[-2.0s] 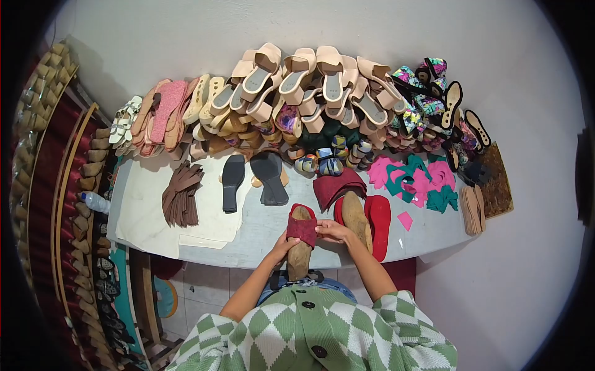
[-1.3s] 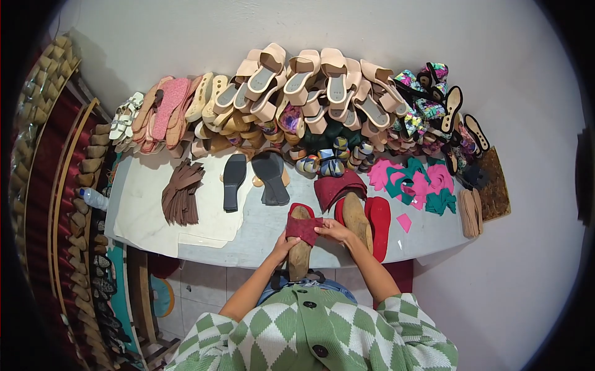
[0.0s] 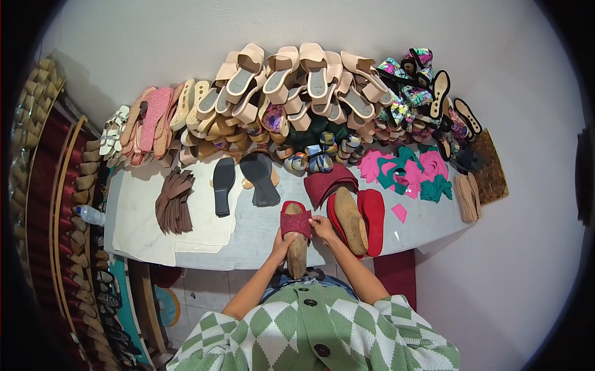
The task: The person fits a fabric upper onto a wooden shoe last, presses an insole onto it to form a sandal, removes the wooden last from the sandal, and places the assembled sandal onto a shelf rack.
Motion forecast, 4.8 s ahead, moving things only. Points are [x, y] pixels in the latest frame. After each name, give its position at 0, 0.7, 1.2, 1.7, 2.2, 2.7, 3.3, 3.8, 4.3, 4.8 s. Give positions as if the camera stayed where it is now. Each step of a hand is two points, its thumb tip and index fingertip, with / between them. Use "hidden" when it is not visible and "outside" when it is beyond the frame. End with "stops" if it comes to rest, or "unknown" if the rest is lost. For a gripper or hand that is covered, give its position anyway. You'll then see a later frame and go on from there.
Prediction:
left hand: [295, 234]/[292, 225] [294, 234]/[290, 223] [297, 235]/[291, 224] [294, 235]/[290, 226] [291, 229]/[293, 230] [297, 231]/[294, 228] [288, 217]/[290, 218] [288, 216]/[288, 214] [288, 212]/[287, 210] [290, 217]/[283, 209]
right hand: [308, 220]/[307, 220] [305, 219]/[301, 219] [309, 222]/[306, 223] [306, 225]/[300, 223] [303, 237]/[301, 225] [296, 251]/[297, 229] [306, 216]/[301, 220] [307, 214]/[302, 214] [307, 212]/[302, 212] [300, 221]/[297, 218]

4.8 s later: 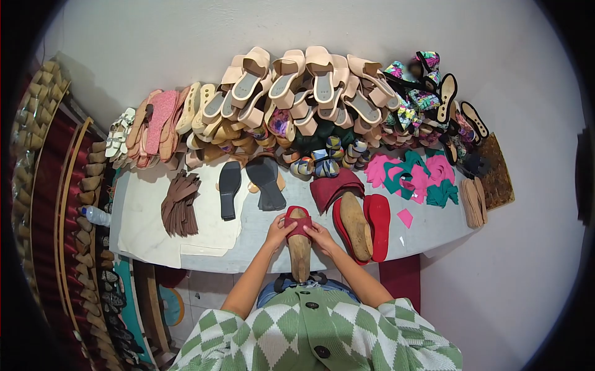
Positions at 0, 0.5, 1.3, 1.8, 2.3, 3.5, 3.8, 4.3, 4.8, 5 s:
wooden shoe last with red insole: [298, 243] [298, 242] [290, 241] [290, 234] [284, 227] [271, 233] [269, 234] [239, 236] stops
maroon fabric upper: [298, 226] [297, 226] [289, 222] [286, 225] [277, 233] [268, 242] [267, 243] [236, 245] [235, 249] [232, 249]
left hand: [295, 222]/[289, 214] [295, 225]/[290, 218] [293, 226]/[286, 215] [291, 228]/[287, 211] [279, 228]/[276, 217] [256, 233]/[258, 226] [255, 236]/[253, 227] [215, 237]/[216, 229] [212, 244]/[213, 238] [210, 244]/[213, 238]
right hand: [305, 226]/[302, 223] [304, 233]/[302, 228] [304, 242]/[303, 231] [300, 253]/[304, 231] [300, 250]/[304, 227] [295, 254]/[287, 234] [293, 253]/[286, 229] [264, 250]/[253, 226] [233, 208]/[238, 193] [218, 204]/[231, 189]

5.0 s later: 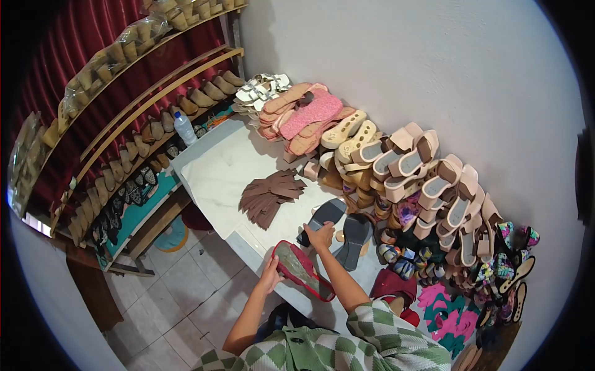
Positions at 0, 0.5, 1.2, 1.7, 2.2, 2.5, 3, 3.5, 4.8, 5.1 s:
maroon fabric upper: [289, 273] [291, 272] [292, 272] [292, 273] [301, 272] [302, 273] [298, 274] [300, 273] [306, 258] [308, 260]
left hand: [276, 255]/[280, 250] [277, 255]/[284, 251] [279, 255]/[285, 252] [279, 255]/[285, 250] [300, 258]/[289, 246] [299, 260]/[286, 247] [299, 261]/[290, 247] [302, 261]/[298, 246] [299, 253]/[292, 244] [301, 248]/[288, 243]
right hand: [306, 227]/[326, 224] [319, 240]/[332, 232] [321, 241]/[335, 229] [311, 252]/[312, 241] [311, 253]/[311, 247] [308, 256]/[308, 249] [311, 275]/[312, 256] [318, 272]/[325, 258] [316, 280]/[315, 278] [315, 280]/[313, 280]

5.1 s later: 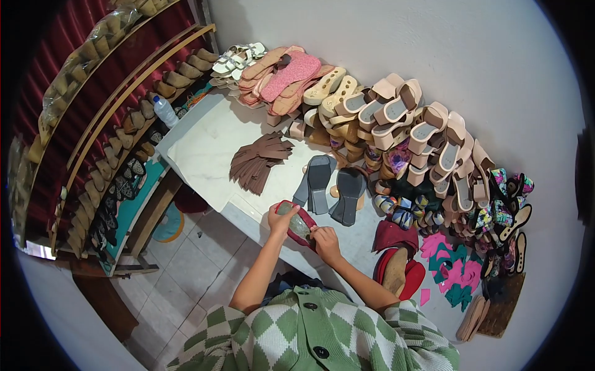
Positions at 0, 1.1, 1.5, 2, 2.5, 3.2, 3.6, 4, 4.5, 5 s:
wooden shoe last with red insole: [300, 227] [306, 232] [308, 230] [311, 231] [310, 229] [313, 231] [314, 228] [313, 230] [309, 233] [307, 231]
maroon fabric upper: [306, 218] [304, 212] [308, 212] [309, 214] [314, 218] [312, 214] [315, 215] [313, 216] [298, 238] [318, 221]
black block-heel sole: [319, 182] [319, 182] [319, 182] [319, 182] [319, 182] [319, 182] [320, 177] [322, 181] [316, 224] [311, 223]
left hand: [297, 207]/[284, 204] [300, 207]/[284, 203] [300, 206]/[284, 203] [301, 206]/[283, 203] [304, 207]/[291, 200] [304, 210]/[293, 202] [295, 206]/[293, 203] [272, 205]/[290, 200] [270, 207]/[290, 202] [282, 206]/[291, 204]
right hand: [316, 237]/[314, 237] [306, 213]/[305, 215] [311, 216]/[312, 219] [316, 224]/[316, 216] [305, 235]/[317, 219] [320, 222]/[316, 217] [317, 205]/[329, 189] [325, 205]/[335, 184] [329, 255]/[327, 237] [323, 252]/[320, 234]

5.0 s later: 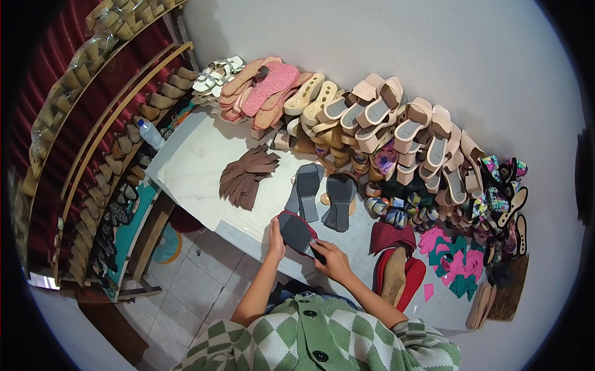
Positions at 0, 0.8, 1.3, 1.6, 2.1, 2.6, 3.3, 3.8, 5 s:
right hand: [318, 261]/[314, 244] [316, 261]/[313, 244] [318, 262]/[321, 244] [318, 262]/[323, 247] [317, 258]/[322, 249] [318, 228]/[318, 235] [316, 229]/[316, 231] [299, 212]/[300, 223] [306, 218]/[306, 229]

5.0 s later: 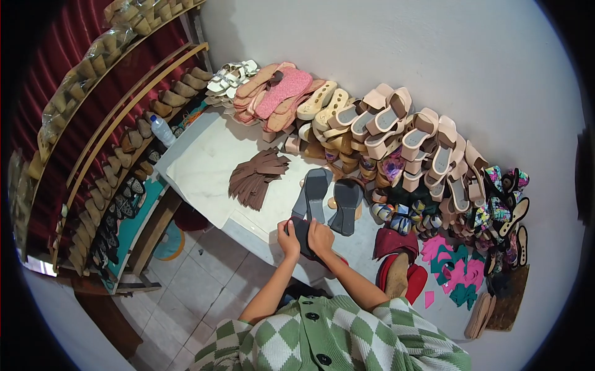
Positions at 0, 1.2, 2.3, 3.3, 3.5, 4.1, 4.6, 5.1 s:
wooden shoe last with red insole: [308, 245] [318, 249] [318, 250] [317, 244] [318, 243] [319, 256] [321, 257] [341, 263]
maroon fabric upper: hidden [323, 240] [326, 242] [326, 236] [325, 235] [315, 243] [309, 260] [328, 265]
black block-heel sole: [303, 237] [316, 246] [318, 248] [314, 240] [314, 239] [309, 253] [319, 252] [340, 258]
left hand: [290, 221]/[289, 223] [313, 223]/[309, 218] [328, 227]/[323, 228] [302, 204]/[297, 215] [301, 205]/[296, 215] [294, 214]/[292, 224] [302, 222]/[297, 232] [328, 234]/[322, 240]
right hand: [314, 219]/[313, 231] [332, 237]/[333, 245] [338, 238]/[340, 249] [340, 237]/[339, 246] [340, 237]/[338, 243] [343, 254]/[331, 266] [349, 254]/[342, 262] [371, 262]/[363, 268]

